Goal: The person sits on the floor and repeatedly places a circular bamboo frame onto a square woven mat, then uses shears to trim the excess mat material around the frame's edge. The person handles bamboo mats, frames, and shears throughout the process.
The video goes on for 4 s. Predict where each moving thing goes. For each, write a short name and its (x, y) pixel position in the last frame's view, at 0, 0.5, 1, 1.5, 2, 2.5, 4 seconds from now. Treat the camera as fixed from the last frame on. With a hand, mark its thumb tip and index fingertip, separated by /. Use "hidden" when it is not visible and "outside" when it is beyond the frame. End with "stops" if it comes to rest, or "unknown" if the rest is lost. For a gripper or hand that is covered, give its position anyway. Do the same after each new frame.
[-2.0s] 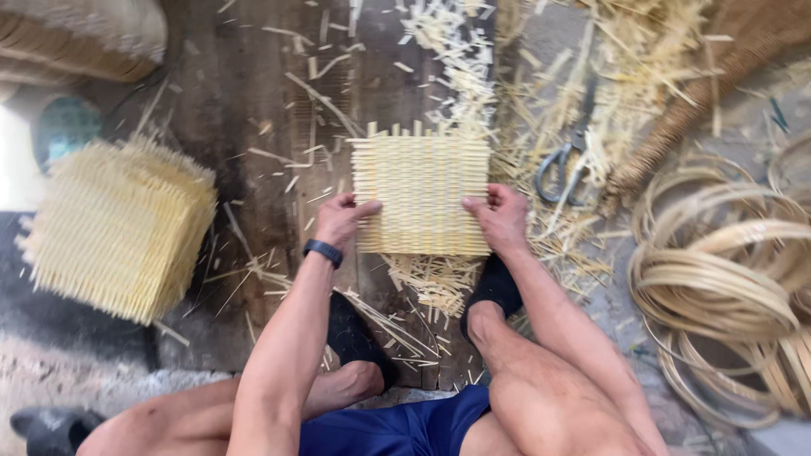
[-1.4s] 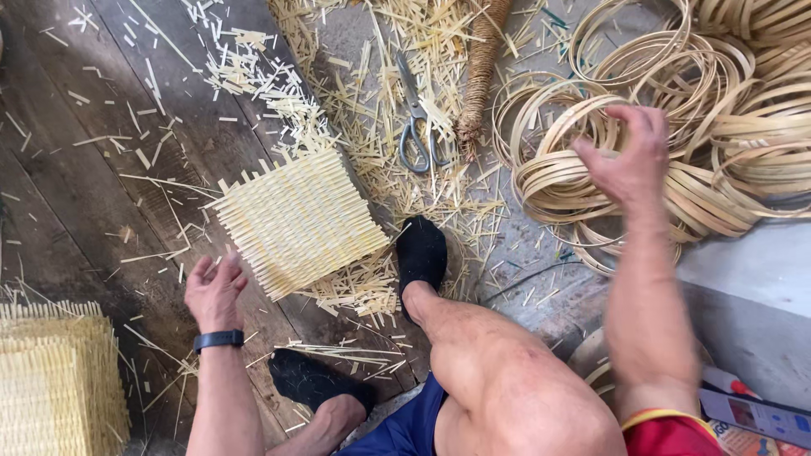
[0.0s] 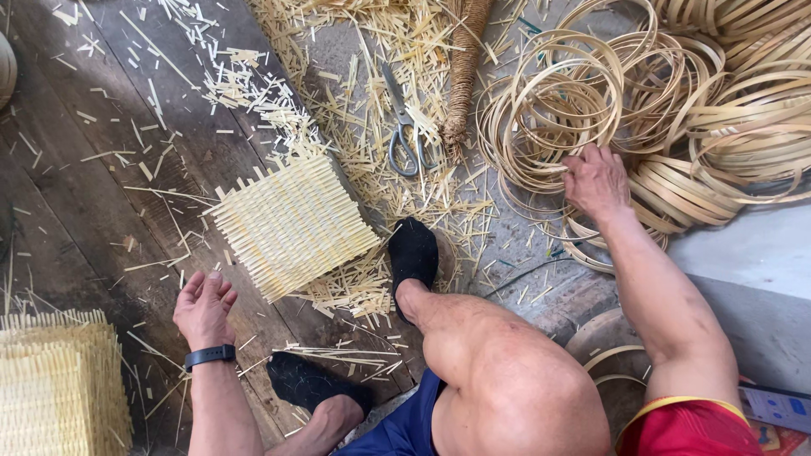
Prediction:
circular bamboo frame: (573, 108) (619, 71) (349, 280) (359, 315) (292, 268) (272, 253) (305, 223)
left hand: (213, 276)/(202, 274) (202, 267)/(188, 264) (223, 222)/(230, 160) (221, 222)/(280, 271) (188, 241)/(217, 255) (172, 237)/(202, 254) (264, 246)/(255, 240)
right hand: (562, 178)/(562, 164) (588, 142)/(597, 145) (362, 235)/(321, 219) (267, 271)/(264, 260) (316, 183)/(317, 211) (313, 179)/(330, 217) (341, 200)/(343, 191)

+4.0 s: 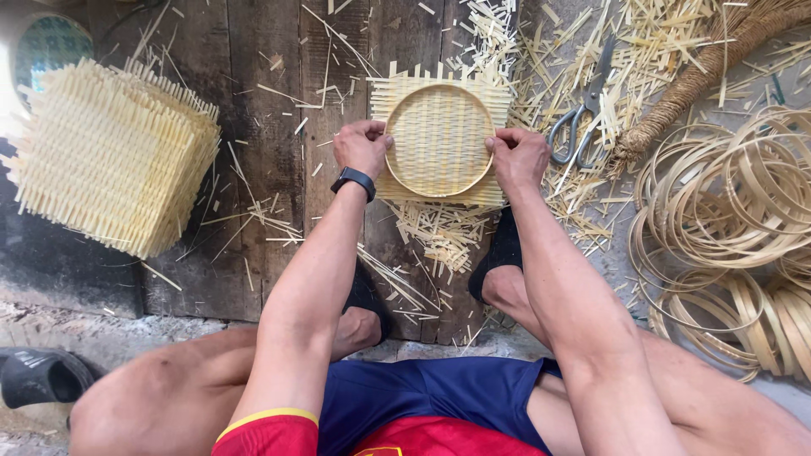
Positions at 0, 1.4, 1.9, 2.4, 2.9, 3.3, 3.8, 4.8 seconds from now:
square woven bamboo mat: (440, 139) (446, 143) (453, 144) (453, 141) (440, 144) (440, 153) (433, 138) (439, 106)
circular bamboo frame: (440, 141) (443, 148) (448, 148) (450, 147) (438, 149) (443, 154) (430, 140) (417, 153)
left hand: (387, 139)/(382, 128) (442, 100)/(439, 83) (443, 88)/(443, 86) (439, 87)/(440, 89) (413, 86)/(412, 88) (394, 127)/(392, 134) (422, 106)/(403, 81) (446, 169)/(401, 121)
right hand: (490, 139)/(497, 132) (436, 190)/(438, 211) (443, 201)/(445, 212) (485, 100)/(490, 121) (478, 91)/(479, 116) (415, 94)/(426, 94) (525, 77)/(533, 62) (684, 54)/(660, 60)

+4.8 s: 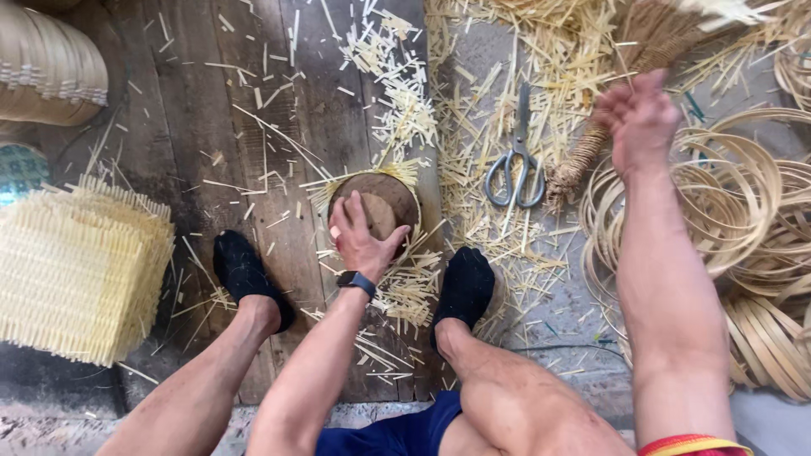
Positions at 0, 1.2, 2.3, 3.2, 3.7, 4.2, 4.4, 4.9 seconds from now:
square woven bamboo mat: (380, 177) (403, 217) (402, 221) (392, 223) (393, 225) (393, 220) (391, 221) (398, 218)
circular bamboo frame: (374, 217) (402, 217) (406, 219) (396, 221) stops
round wooden mold: (375, 214) (403, 216) (407, 219) (397, 221) stops
large metal shears: (518, 149) (478, 203) (465, 195) (466, 194) (457, 196) (457, 196) (469, 190) (466, 193)
left hand: (405, 227)/(353, 190) (413, 249)/(406, 191) (426, 244)/(397, 187) (417, 254)/(405, 195) (405, 264)/(415, 206) (413, 257)/(405, 197) (419, 244)/(383, 191) (422, 246)/(393, 190)
right hand: (627, 92)/(606, 98) (495, 206)/(509, 202) (498, 203)/(509, 192) (497, 193)/(501, 186) (486, 198)/(494, 191) (481, 204)/(495, 195) (479, 207)/(505, 192) (489, 211)/(508, 191)

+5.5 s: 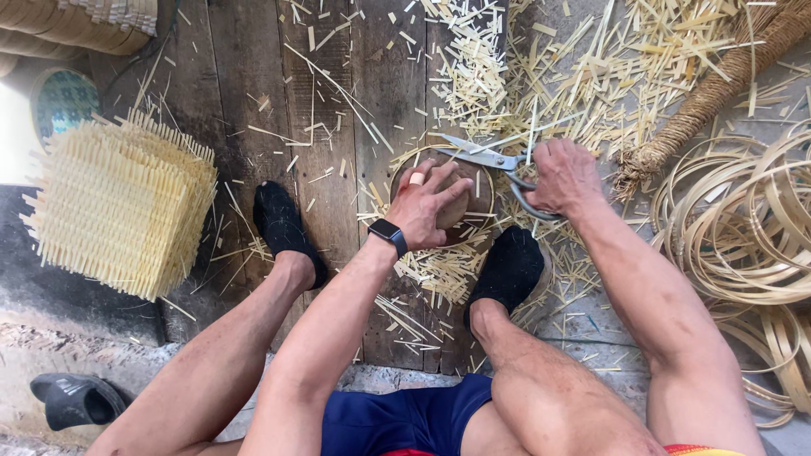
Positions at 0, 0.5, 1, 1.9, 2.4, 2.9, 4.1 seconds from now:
circular bamboo frame: (440, 195) (440, 193) (446, 197) (451, 198) (457, 198) (448, 184) (407, 190)
round wooden mold: (441, 196) (440, 194) (443, 199) (450, 199) (456, 194) (448, 183) (513, 205)
large metal shears: (506, 165) (515, 167) (581, 133) stops
left hand: (439, 239)/(471, 182) (451, 227)/(456, 161) (437, 149)/(429, 142) (408, 168)/(405, 166) (404, 183)/(408, 188) (415, 210)/(421, 212) (372, 205)/(375, 216)
right hand: (532, 187)/(554, 165) (529, 191)/(560, 165) (574, 187)/(612, 164) (497, 205)/(501, 195) (511, 201)/(502, 196) (482, 211)/(481, 217) (537, 223)/(525, 210)

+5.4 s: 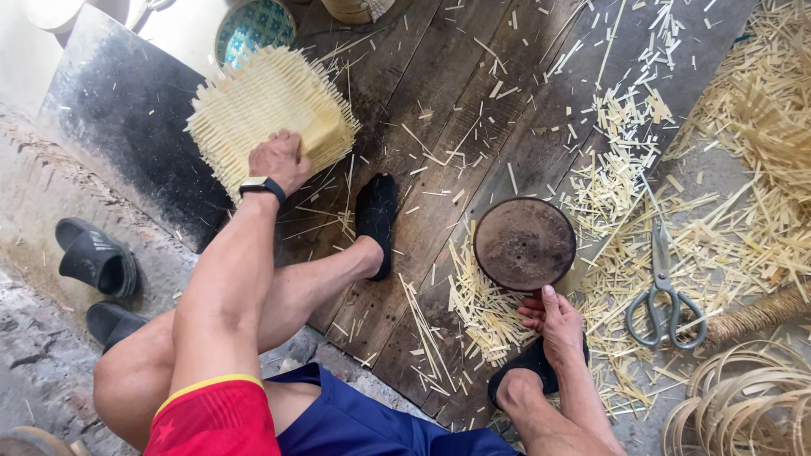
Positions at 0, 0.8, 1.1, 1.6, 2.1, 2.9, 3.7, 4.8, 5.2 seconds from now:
square woven bamboo mat: (270, 117) (344, 125) (337, 97) (530, 244) (525, 248) (543, 254) stops
small stack of woven bamboo mats: (272, 123) (346, 131) (367, 136) stops
circular bamboo frame: hidden hidden hidden hidden hidden outside (633, 427) (554, 306) (561, 279)
left hand: (305, 158)/(295, 147) (307, 140)/(305, 134) (303, 95)/(296, 98) (478, 215)/(475, 214) (469, 236)/(452, 207) (461, 199)/(442, 174) (638, 259)/(618, 301) (534, 201)/(511, 224) (514, 198)/(517, 226)
right hand: (549, 289)/(534, 295) (534, 299)/(523, 301) (538, 296)/(525, 297) (580, 275)/(568, 273) (552, 277)/(559, 273) outside (647, 324)/(660, 316) (644, 280)/(610, 288) (680, 287)/(629, 286)

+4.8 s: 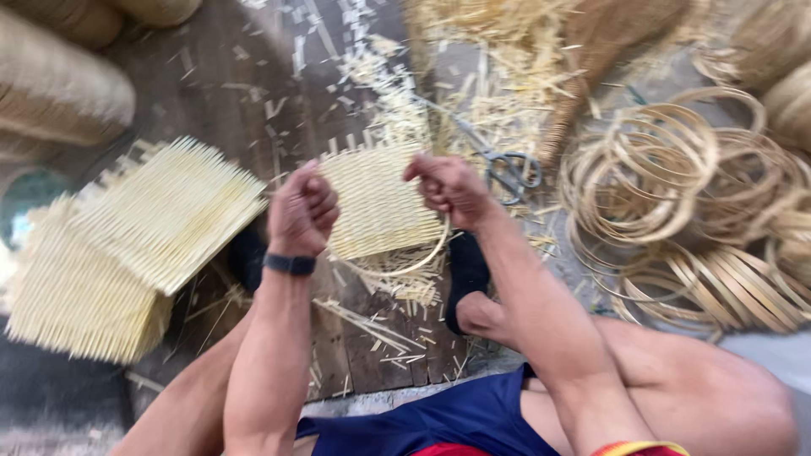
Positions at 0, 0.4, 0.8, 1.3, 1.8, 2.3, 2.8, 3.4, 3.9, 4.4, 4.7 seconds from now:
circular bamboo frame: (384, 222) (378, 201) (362, 184) (373, 201) (373, 199) (385, 200) (388, 199) (387, 202) (385, 204) (387, 212) (383, 213)
left hand: (310, 161)/(307, 188) (303, 171)/(321, 188) (288, 164)/(300, 183) (329, 206)/(322, 202) (333, 211)/(323, 207) (339, 209)/(333, 205) (343, 210)/(335, 205) (371, 166)/(370, 165) stops
right hand: (415, 158)/(406, 181) (441, 147)/(418, 171) (432, 160)/(411, 186) (416, 190)/(420, 183) (415, 189)/(418, 180) (423, 191)/(428, 184) (425, 192)/(427, 185) (371, 257)/(359, 214) (374, 252)/(360, 214) (393, 161)/(401, 181) (375, 153)/(385, 166)

